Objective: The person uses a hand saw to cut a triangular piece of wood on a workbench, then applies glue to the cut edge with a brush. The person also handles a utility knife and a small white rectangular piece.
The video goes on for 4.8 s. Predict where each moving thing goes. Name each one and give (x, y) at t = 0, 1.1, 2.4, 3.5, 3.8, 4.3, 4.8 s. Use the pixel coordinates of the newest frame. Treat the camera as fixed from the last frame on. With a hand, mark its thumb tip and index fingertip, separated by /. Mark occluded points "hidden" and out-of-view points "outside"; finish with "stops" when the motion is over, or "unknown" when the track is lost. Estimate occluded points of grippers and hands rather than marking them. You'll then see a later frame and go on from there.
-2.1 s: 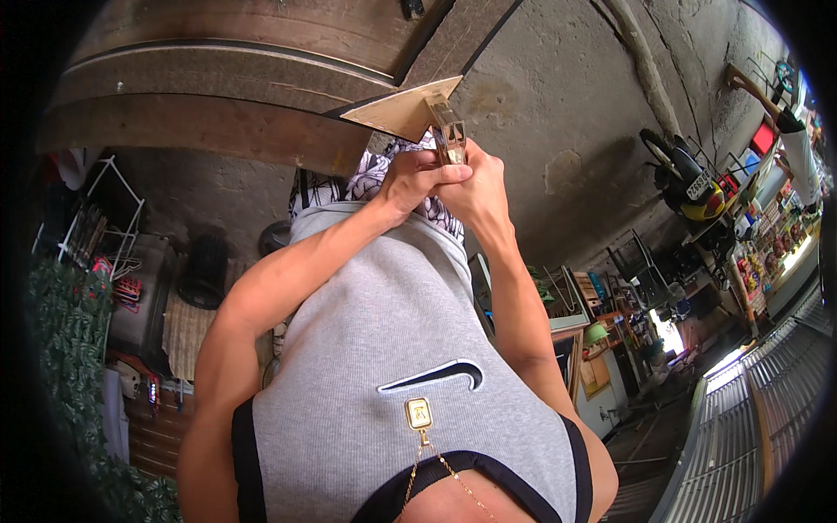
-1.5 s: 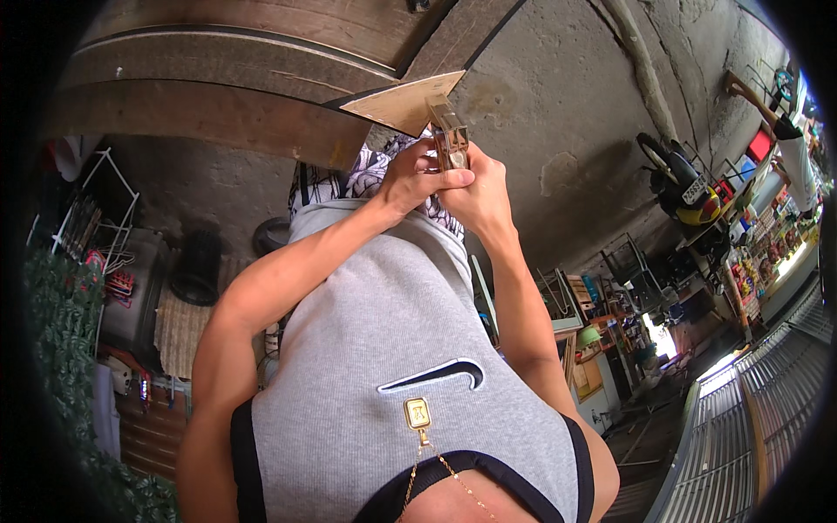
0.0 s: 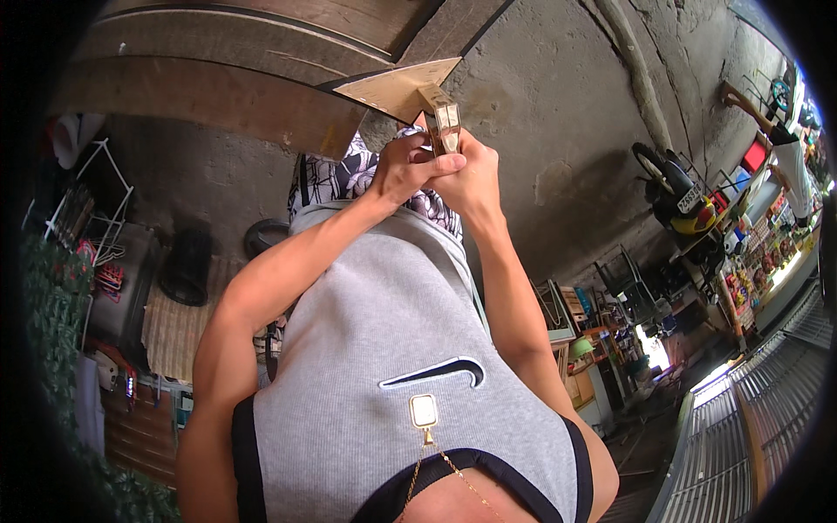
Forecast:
metal staple gun with yellow grip: (443, 123) (443, 124) (432, 130) (528, 162) (509, 169) (514, 185) (433, 130)
left hand: (457, 163)/(447, 157) (452, 161)/(447, 157) (449, 172)/(441, 164) (513, 209)/(490, 154) (509, 220)/(489, 143) (499, 246)/(490, 158) (449, 165)/(437, 145)
right hand: (433, 160)/(434, 144) (429, 166)/(438, 98) (427, 169)/(433, 153) (499, 167)/(507, 170) (479, 182)/(499, 155) (491, 217)/(488, 185) (433, 167)/(429, 129)

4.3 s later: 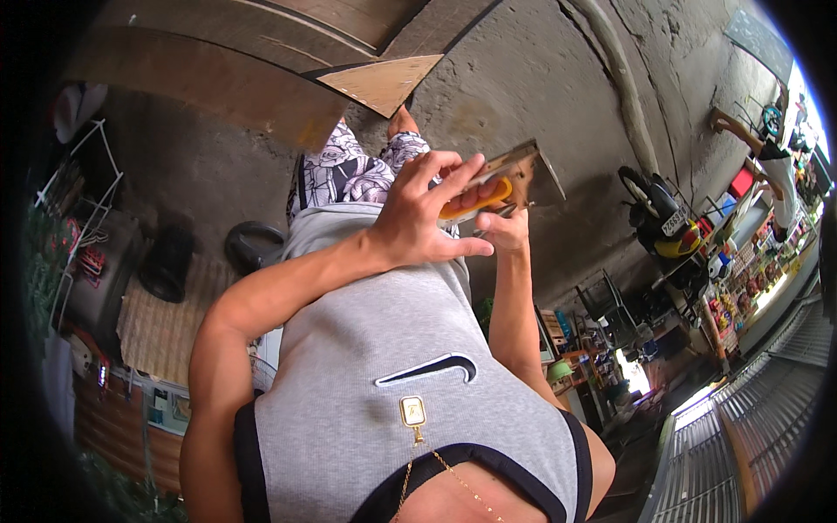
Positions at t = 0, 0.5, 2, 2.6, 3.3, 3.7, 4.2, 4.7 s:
metal staple gun with yellow grip: (500, 187) (422, 130) (425, 131) (404, 123) (402, 117) (403, 123) (407, 133) (406, 129)
left hand: (482, 248)/(477, 156) (436, 166)/(426, 147) (435, 161)/(429, 165) (419, 158)/(416, 147) (408, 152)/(411, 141) (416, 160)/(414, 145) (416, 169)/(414, 154) (416, 161)/(415, 154)
right hand: (475, 218)/(474, 187) (420, 166)/(419, 128) (414, 166)/(417, 152) (400, 158)/(399, 144) (390, 153)/(395, 135) (393, 162)/(395, 143) (396, 167)/(400, 151) (398, 162)/(402, 148)

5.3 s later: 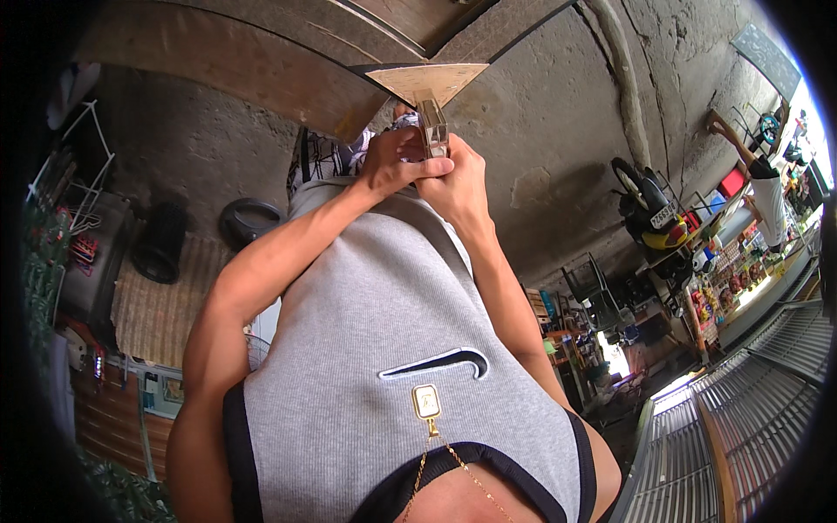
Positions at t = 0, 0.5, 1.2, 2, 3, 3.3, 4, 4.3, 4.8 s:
metal staple gun with yellow grip: (433, 129) (430, 118) (433, 124) (450, 106) (445, 108) (445, 112) (447, 111) (444, 110) (443, 118)
left hand: (441, 165)/(437, 143) (439, 152)/(432, 142) (444, 160)/(433, 154) (462, 138)/(450, 146) (454, 143)/(440, 150) (451, 153)/(436, 151) (456, 140)/(441, 149) (452, 143)/(438, 146) (456, 149)/(440, 148)
right hand: (427, 163)/(427, 148) (419, 149)/(421, 136) (421, 156)/(419, 145) (436, 139)/(445, 137) (429, 140)/(431, 130) (429, 150)/(430, 133) (426, 140)/(429, 120) (423, 139)/(428, 121) (432, 151)/(437, 105)

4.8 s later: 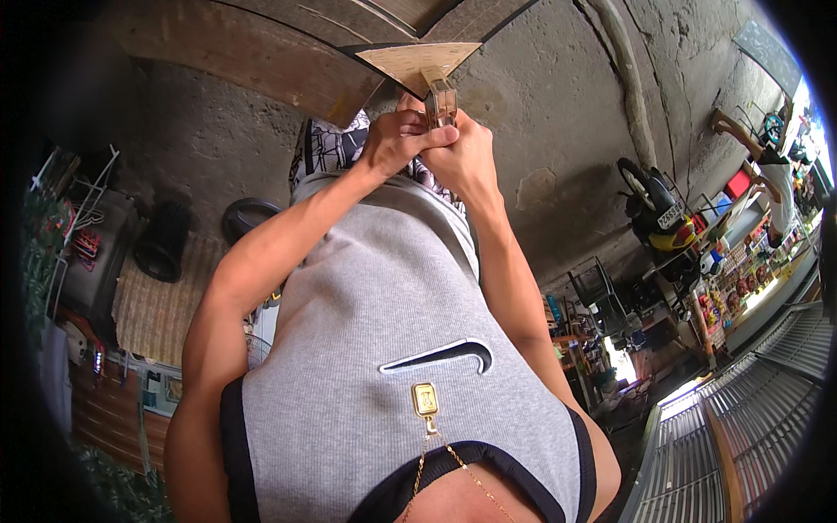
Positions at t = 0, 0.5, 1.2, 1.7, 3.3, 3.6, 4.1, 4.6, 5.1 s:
metal staple gun with yellow grip: (441, 103) (442, 101) (366, 109) (270, 77) (277, 62) (273, 55) (276, 53) (272, 51) (283, 49)
hammer with yellow and black handle: hidden hidden outside outside (476, 86) (468, 79) (474, 80) (469, 78) (480, 2)
left hand: (453, 134)/(439, 135) (457, 137)/(439, 142) (380, 131)/(361, 96) (305, 86)/(265, 85) (301, 64)/(252, 70) (300, 58)/(250, 65) (300, 56)/(249, 62) (301, 54)/(249, 60) (309, 54)/(256, 56)
right hand: (429, 136)/(434, 90) (432, 137)/(433, 120) outside outside (478, 106)/(470, 79) (481, 99)/(471, 73) (480, 100)/(472, 71) (483, 94)/(473, 65) (489, 28)/outside

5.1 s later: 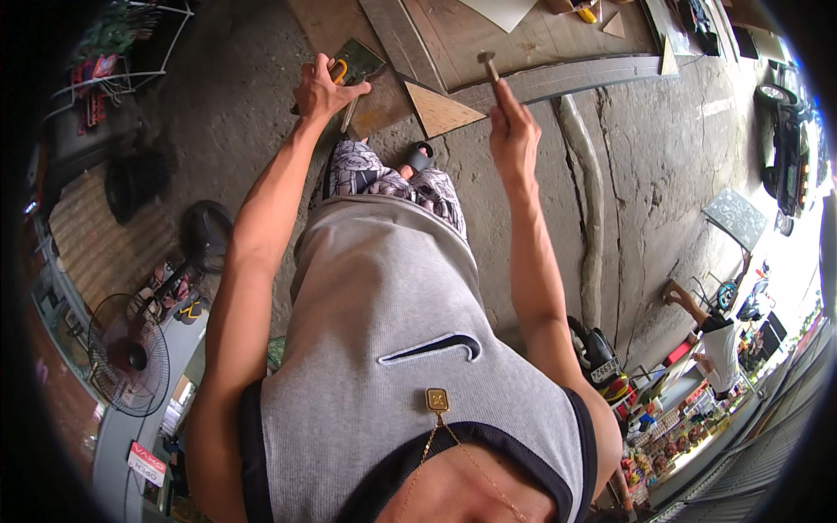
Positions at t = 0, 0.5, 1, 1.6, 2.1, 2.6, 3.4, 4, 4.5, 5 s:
metal staple gun with yellow grip: (351, 71) (355, 73) (358, 74) (357, 71) (356, 70) (357, 69) (357, 70) (343, 86) (462, 152) (463, 146)
hammer with yellow and black handle: (498, 86) (455, 136) (467, 130) (489, 137) (482, 135) (471, 150) (446, 132) (508, 43) (523, 24) (523, 24)
left hand: (364, 86)/(331, 63) (369, 90)/(336, 65) (370, 89)/(337, 64) (371, 88)/(336, 71) (371, 87)/(335, 68) (371, 86)/(336, 62) (372, 87)/(337, 64) (356, 90)/(337, 86) (473, 168)/(471, 165) (467, 177)/(461, 172)
right hand: (496, 114)/(501, 84) (462, 167)/(464, 135) (466, 162)/(469, 131) (492, 169)/(500, 138) (486, 168)/(492, 136) (476, 177)/(481, 149) (463, 166)/(461, 133) (509, 65)/(502, 41) (452, 184)/(455, 161) (450, 177)/(460, 181)

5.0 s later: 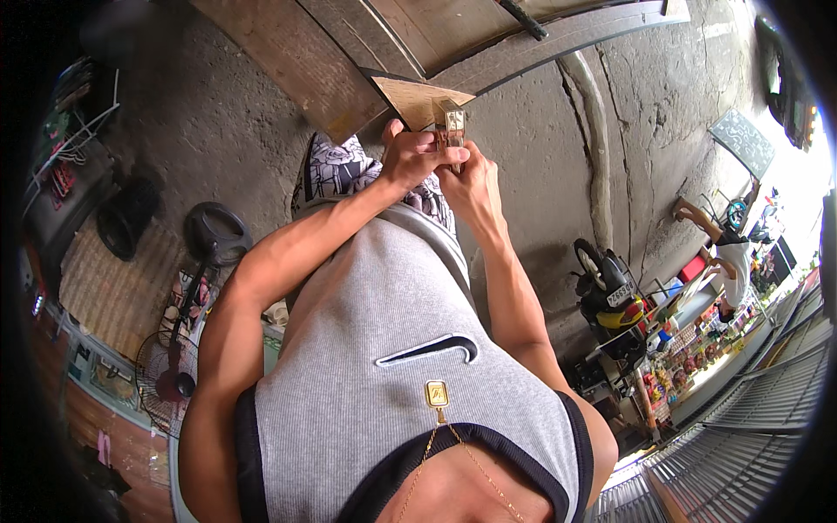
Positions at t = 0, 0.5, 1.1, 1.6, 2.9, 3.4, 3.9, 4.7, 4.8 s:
metal staple gun with yellow grip: (451, 128) (449, 124) outside outside hidden hidden hidden hidden hidden
hammer with yellow and black handle: (521, 17) (521, 17) (521, 17) outside outside stops
left hand: (461, 157)/(452, 148) (458, 156)/(451, 156) (367, 43)/outside unknown
right hand: (442, 162)/(453, 162) (440, 158)/(445, 152) (478, 41)/(497, 25) outside unknown

